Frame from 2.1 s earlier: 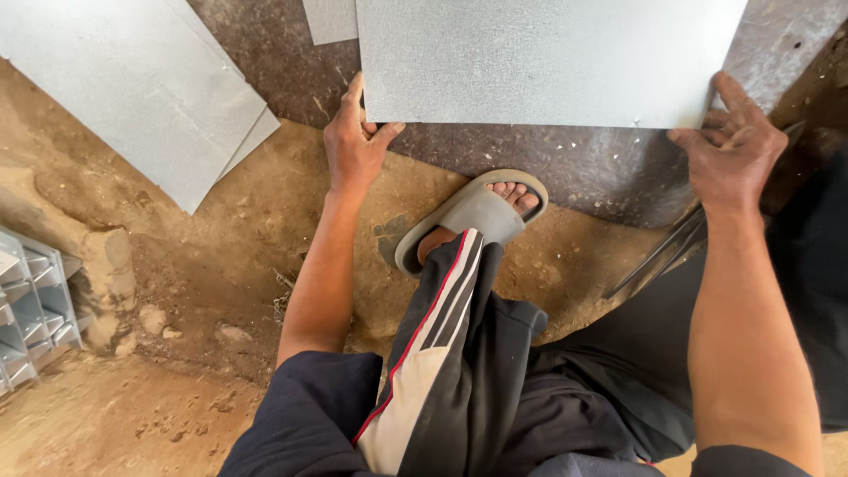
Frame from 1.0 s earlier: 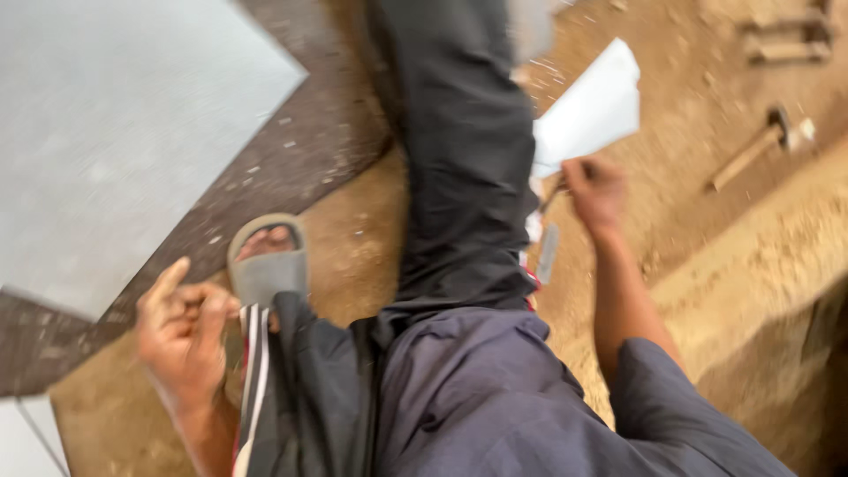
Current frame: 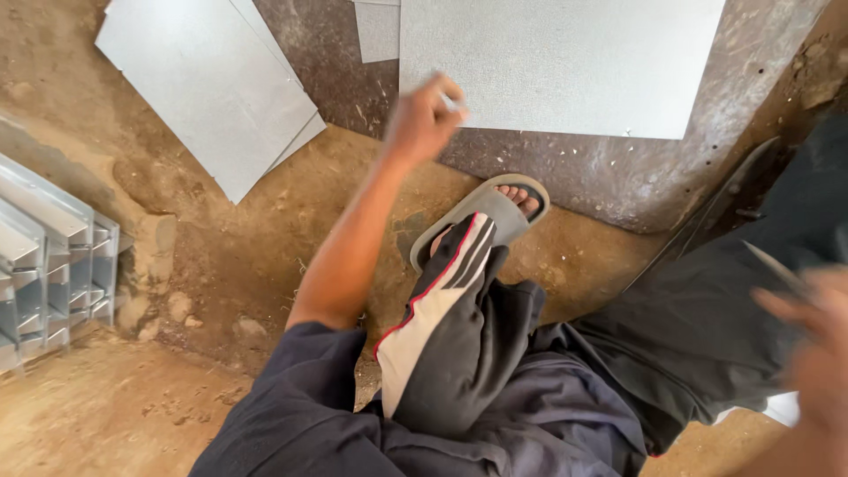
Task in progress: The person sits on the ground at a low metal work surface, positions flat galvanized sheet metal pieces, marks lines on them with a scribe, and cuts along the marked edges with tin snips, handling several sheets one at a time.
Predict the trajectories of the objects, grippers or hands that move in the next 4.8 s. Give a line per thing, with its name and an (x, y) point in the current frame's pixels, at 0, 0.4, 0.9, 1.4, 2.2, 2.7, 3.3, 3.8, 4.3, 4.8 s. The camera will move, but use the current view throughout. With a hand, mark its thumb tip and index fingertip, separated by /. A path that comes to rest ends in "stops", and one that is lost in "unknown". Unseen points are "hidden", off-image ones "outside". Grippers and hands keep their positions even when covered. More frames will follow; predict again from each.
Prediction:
dark metal scribe: (782, 272) (542, 188) (493, 151) (495, 148) (500, 152) (489, 150) (482, 167) (623, 223) (636, 201) (620, 201)
left hand: (471, 115)/(462, 103) (447, 121)/(434, 83) (454, 116)/(448, 67) (458, 113)/(450, 65) (460, 111)/(453, 60) (449, 93)/(452, 63) (452, 105)/(445, 53) (539, 103)/(537, 54) (611, 124)/(626, 89) (612, 112)/(634, 82)
right hand: (788, 297)/(780, 283) (513, 173)/(517, 166) (471, 138)/(470, 130) (469, 137)/(469, 128) (474, 140)/(474, 133) (465, 137)/(464, 131) (464, 145)/(474, 161) (606, 191)/(595, 187) (635, 173)/(630, 162) (627, 168)/(625, 163)

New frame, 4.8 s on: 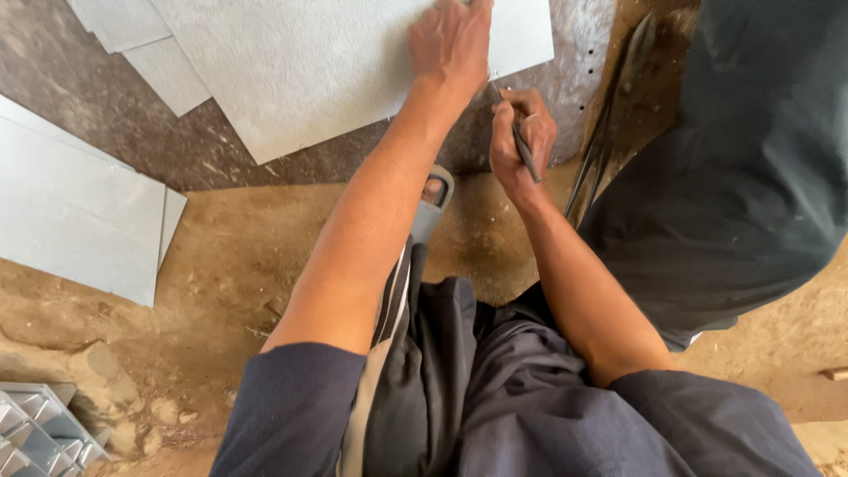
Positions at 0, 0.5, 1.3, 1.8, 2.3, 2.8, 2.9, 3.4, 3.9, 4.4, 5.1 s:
dark metal scribe: (518, 136) (536, 124) (550, 116) (517, 165) (588, 96) (566, 72) (559, 85) (563, 69) (480, 96) (483, 99) (517, 56)
notched galvanized template sheet: (344, 40) (344, 40) (344, 40) (344, 40) (344, 40) (344, 40) (344, 40) (344, 40) outside outside outside
left hand: (470, 40)/outside (469, 39)/(473, 4) (467, 35)/outside (488, 144)/(468, 153) (502, 55)/(477, 57) (493, 39)/(471, 13) (492, 41)/(472, 13) (496, 33)/(474, 8) outside outside (297, 80)/(296, 83)
right hand: (510, 100)/(507, 92) (518, 93)/(512, 82) (530, 85)/(525, 80) (531, 164)/(546, 144) (558, 89)/(548, 85) (535, 63)/(530, 63) (526, 65)/(524, 75) (534, 67)/(526, 73) (485, 119)/(487, 114) (476, 120)/(482, 105) (562, 32)/(566, 58)

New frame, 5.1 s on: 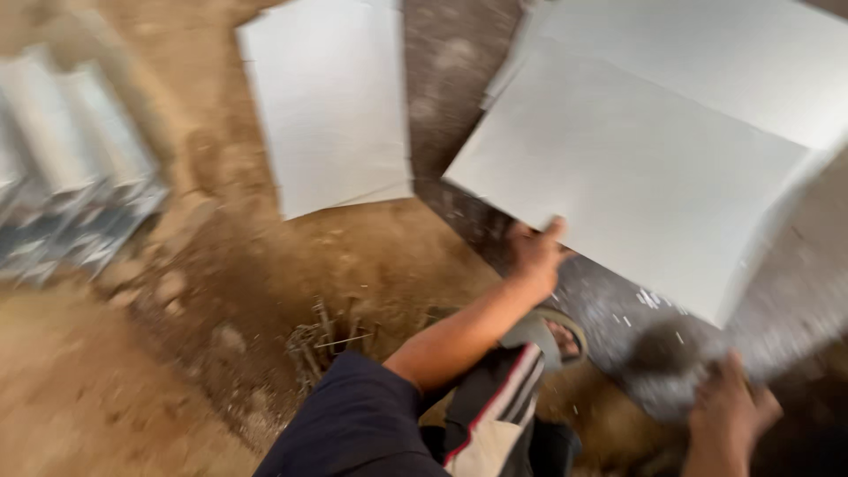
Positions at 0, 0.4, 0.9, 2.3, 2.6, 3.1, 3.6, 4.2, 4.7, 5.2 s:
dark metal scribe: (691, 333) (723, 333) (752, 354) (718, 343) (718, 340) (673, 357) (623, 376) (543, 286) (536, 279) (531, 281)
notched galvanized template sheet: (629, 179) (614, 208) (623, 243) stops
left hand: (558, 218)/(550, 217) (550, 248)/(549, 246) (475, 221)/(475, 206) (474, 245)/(469, 201) (476, 244)/(470, 203) (478, 245)/(471, 203) (474, 245)/(469, 202) (498, 242)/(498, 212) (497, 240)/(503, 203) (494, 235)/(506, 200)
right hand: (731, 348)/(720, 364) (705, 325)/(706, 347) (699, 333)/(734, 336) (690, 358)/(729, 338) (688, 359)/(730, 336) (723, 406)/(739, 402) (605, 343)/(597, 353) (522, 272)/(525, 266) (513, 264)/(514, 258) (511, 265)/(511, 261)

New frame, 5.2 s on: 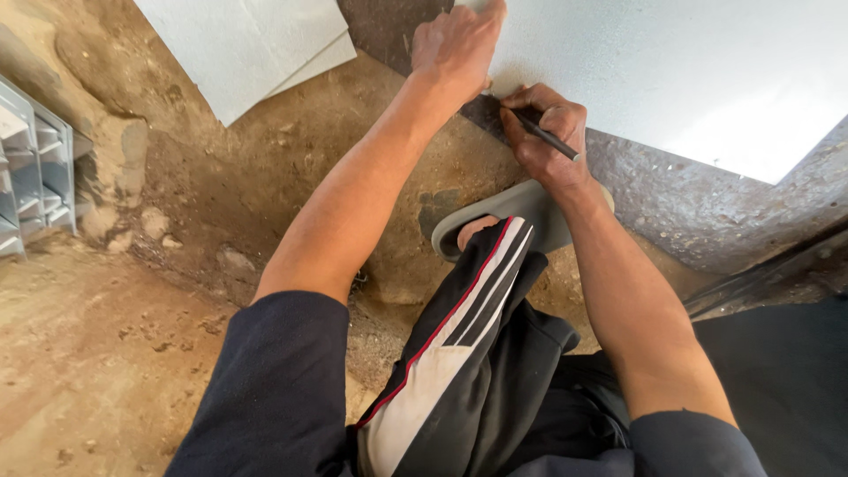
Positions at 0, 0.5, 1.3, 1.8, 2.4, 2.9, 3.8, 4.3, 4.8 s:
dark metal scribe: (534, 129) (506, 153) (700, 256) (699, 223) (679, 222) (708, 222) (700, 222) (809, 212) outside
notched galvanized template sheet: (669, 50) (669, 50) (669, 50) (669, 50) (669, 50) (669, 50) (669, 50) (669, 50) outside
left hand: (481, 70)/(489, 11) (484, 26)/outside (585, 69)/(590, 12) (687, 118)/(724, 94) (715, 105)/(735, 97) (707, 107)/(737, 92) (705, 109)/(724, 88) (687, 123)/(719, 84) (622, 30)/outside
right hand: (506, 113)/(504, 107) (498, 114)/(497, 119) (683, 211)/(685, 209) (701, 188)/(706, 181) (700, 184)/(696, 181) (713, 182)/(713, 180) (708, 182)/(707, 182) (817, 186)/(791, 185) outside/(834, 140)

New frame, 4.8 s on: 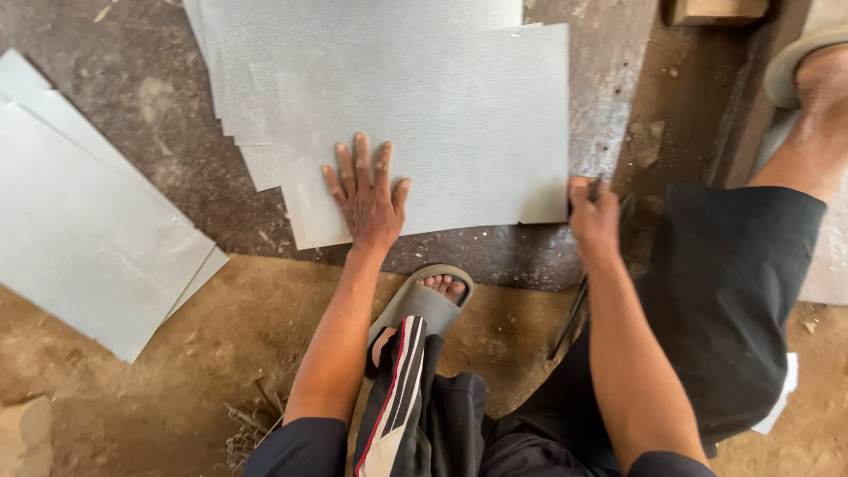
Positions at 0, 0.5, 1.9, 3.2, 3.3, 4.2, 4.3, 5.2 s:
dark metal scribe: (594, 192) (536, 244) (573, 175) (547, 147) (533, 155) (536, 125) (518, 133) (556, 215)
notched galvanized template sheet: (417, 133) (372, 160) (146, 249) stops
plain galvanized metal sheet: hidden (536, 169) (417, 150) (401, 122) (384, 130) (317, 100) (329, 96) (449, 121)
plain galvanized metal sheet: (371, 20) hidden hidden hidden hidden (492, 93) (495, 120) (593, 50)
left hand: (404, 178)/(381, 145) (383, 277)/(389, 249) (320, 244)/(308, 232) (452, 225)/(458, 218) (442, 211)/(455, 203) (395, 156)/(386, 150) (407, 161)/(399, 159) (258, 145)/(184, 121)
right hand: (574, 179)/(567, 182) (506, 231)/(507, 250) (544, 171)/(558, 195) (524, 144)/(533, 171) (511, 152)/(523, 182) (508, 101)/(515, 117) (494, 125)/(500, 146) (524, 212)/(544, 228)

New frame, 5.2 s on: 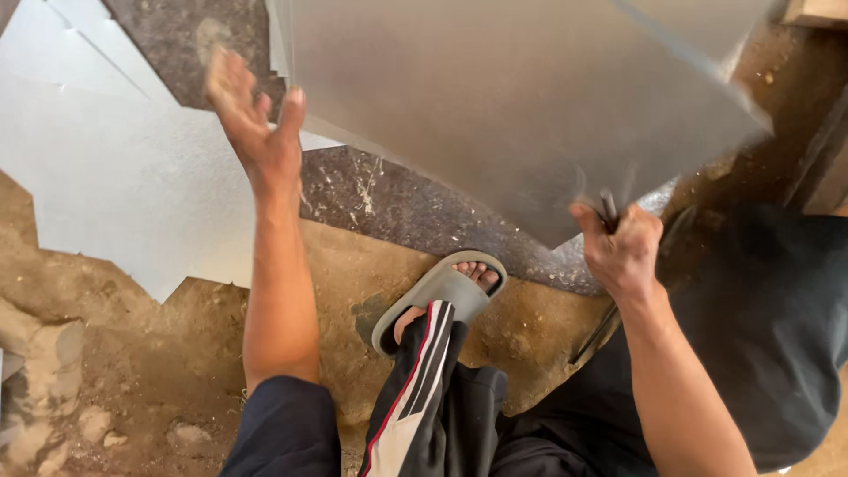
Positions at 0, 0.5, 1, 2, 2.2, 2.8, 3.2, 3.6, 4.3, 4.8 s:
dark metal scribe: (611, 212) (611, 233) hidden hidden outside (755, 393) (643, 288) (550, 202) (575, 217) (557, 226)
notched galvanized template sheet: (146, 186) (146, 186) (146, 186) (146, 186) (146, 186) (146, 186) (146, 186) (146, 186) (145, 180) (273, 119)
plain galvanized metal sheet: (510, 93) (426, 220) (441, 185) outside hidden hidden hidden hidden hidden hidden
plain galvanized metal sheet: (696, 27) (695, 329) hidden hidden hidden hidden hidden hidden hidden hidden
plain galvanized metal sheet: hidden (460, 48) (460, 48) (460, 48) (460, 48) (460, 48) (490, 56) (479, 123) (416, 144) (416, 144)
left hand: (307, 93)/(234, 59) (282, 156)/(291, 146) (327, 140)/(296, 135) unknown
right hand: (575, 203)/(594, 223) (590, 233)/(595, 220) (576, 226)/(586, 210) outside outside unknown

